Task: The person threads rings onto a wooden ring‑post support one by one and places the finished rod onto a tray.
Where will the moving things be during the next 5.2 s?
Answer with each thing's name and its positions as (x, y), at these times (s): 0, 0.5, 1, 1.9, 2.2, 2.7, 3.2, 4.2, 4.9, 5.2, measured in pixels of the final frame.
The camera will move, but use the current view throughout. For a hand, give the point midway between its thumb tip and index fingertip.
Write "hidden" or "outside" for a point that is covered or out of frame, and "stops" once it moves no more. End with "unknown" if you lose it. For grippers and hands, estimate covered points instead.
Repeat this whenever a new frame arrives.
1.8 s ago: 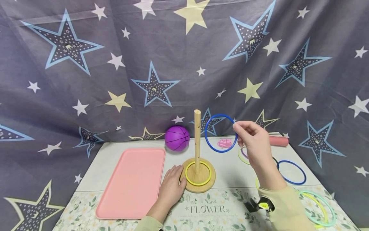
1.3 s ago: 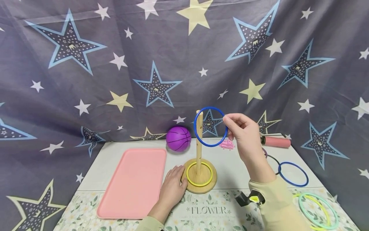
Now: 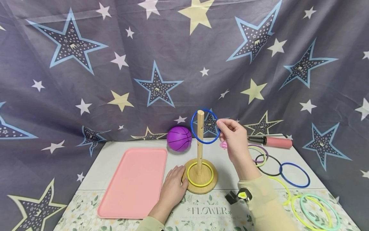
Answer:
dark blue plastic ring: (206, 126) (210, 134) (210, 139) (203, 158) (202, 165) (202, 172) stops
right hand: (214, 122) (217, 130) (217, 135) (209, 151) (208, 157) (207, 163) (206, 164) (208, 164) (230, 155) (242, 152)

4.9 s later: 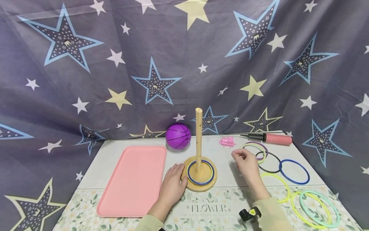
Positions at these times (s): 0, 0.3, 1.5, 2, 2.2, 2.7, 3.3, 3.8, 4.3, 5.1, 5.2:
pale yellow-green plastic ring: (253, 153) (253, 153) (253, 153) (253, 153) (253, 153) (252, 153) (251, 157) (252, 157) (252, 154) (246, 148) (245, 147)
right hand: (229, 153) (241, 149) (261, 153) (261, 153) (260, 154) (260, 155) (261, 156) (262, 155) (261, 152) (256, 145) (254, 144)

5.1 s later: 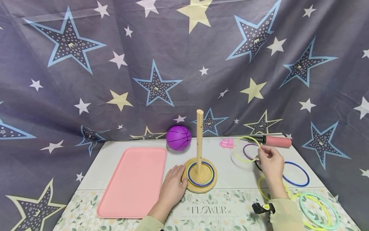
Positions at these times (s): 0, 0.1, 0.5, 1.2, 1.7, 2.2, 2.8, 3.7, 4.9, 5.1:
pale yellow-green plastic ring: (247, 150) (245, 149) (239, 147) (230, 142) (226, 136) (224, 131) (218, 123) (203, 123) (205, 141) (205, 143)
right hand: (256, 147) (254, 146) (248, 144) (240, 139) (236, 133) (235, 129) (228, 120) (213, 120) (214, 138) (213, 140)

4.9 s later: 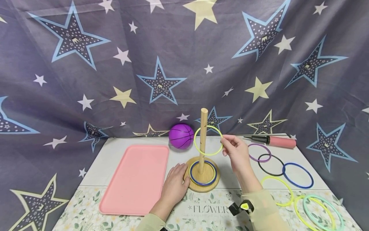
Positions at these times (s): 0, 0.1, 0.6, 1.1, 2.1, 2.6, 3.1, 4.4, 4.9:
pale yellow-green plastic ring: (208, 141) (208, 142) (208, 149) (208, 155) (205, 164) (205, 165) (205, 165) (204, 170) (204, 169)
right hand: (217, 138) (217, 140) (216, 145) (216, 152) (212, 159) (212, 160) (212, 160) (211, 163) (213, 161)

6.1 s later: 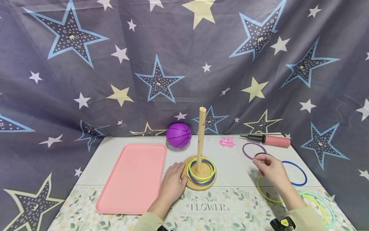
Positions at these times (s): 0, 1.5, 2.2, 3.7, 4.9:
neon yellow plastic ring: (273, 189) (273, 189) (272, 189) (262, 174) (239, 147)
right hand: (248, 158) (273, 177) (272, 179) (264, 165) (242, 138)

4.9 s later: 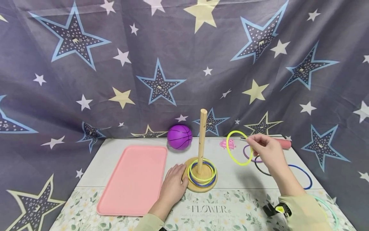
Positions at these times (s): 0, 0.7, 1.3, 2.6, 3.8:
neon yellow plastic ring: (239, 148) (226, 134) (217, 127) (202, 127) (202, 148)
right hand: (243, 139) (230, 125) (224, 118) (211, 121) (210, 142)

